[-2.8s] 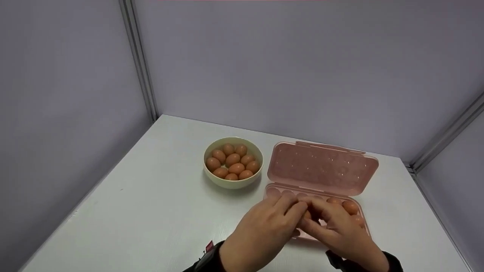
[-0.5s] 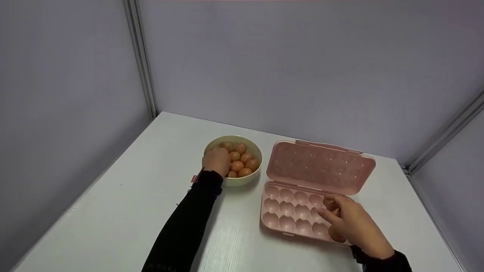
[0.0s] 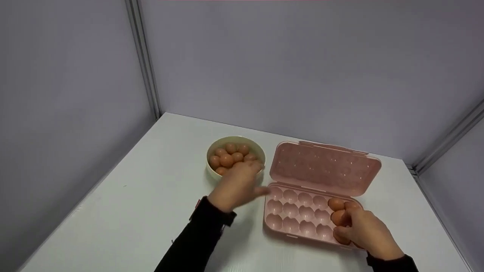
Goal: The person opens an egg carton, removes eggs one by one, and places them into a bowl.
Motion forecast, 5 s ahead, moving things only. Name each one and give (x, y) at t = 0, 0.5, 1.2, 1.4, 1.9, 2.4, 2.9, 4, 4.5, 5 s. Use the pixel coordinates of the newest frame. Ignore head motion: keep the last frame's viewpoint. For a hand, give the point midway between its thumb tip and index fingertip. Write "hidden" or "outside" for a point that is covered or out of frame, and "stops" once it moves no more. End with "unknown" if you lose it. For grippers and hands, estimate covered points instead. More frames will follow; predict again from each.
brown egg: (341, 235) (340, 235) (329, 217) (330, 206) (323, 203) (318, 209) (316, 212) (312, 212) (311, 211) (305, 206)
left hand: (266, 180) (293, 225) (305, 221) (308, 216) (313, 212) (313, 213) (315, 211) (310, 208) (311, 210) (304, 206)
right hand: (338, 228) (343, 234) (327, 215) (329, 207) (321, 204) (315, 208) (311, 211) (306, 209) stops

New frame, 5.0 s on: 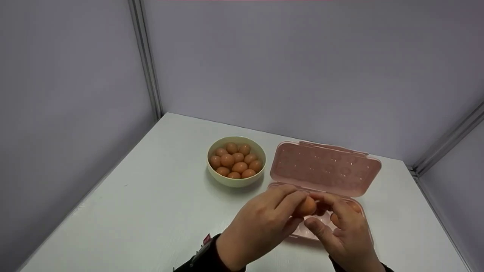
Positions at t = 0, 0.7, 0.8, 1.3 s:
brown egg: (305, 206) (293, 193) (291, 192) (256, 163)
left hand: (304, 206) (291, 193) (289, 191) (257, 166)
right hand: (308, 207) (288, 223) stops

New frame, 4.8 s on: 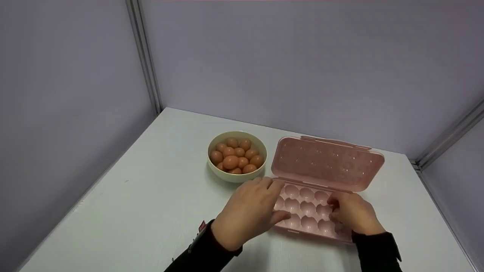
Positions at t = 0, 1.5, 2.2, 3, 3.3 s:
brown egg: (338, 213) (323, 196) (316, 202) (304, 197) (280, 175)
left hand: (283, 203) (295, 201) (316, 208) (306, 195) (286, 175)
right hand: (331, 212) (320, 197) (306, 200) (311, 196) (310, 196)

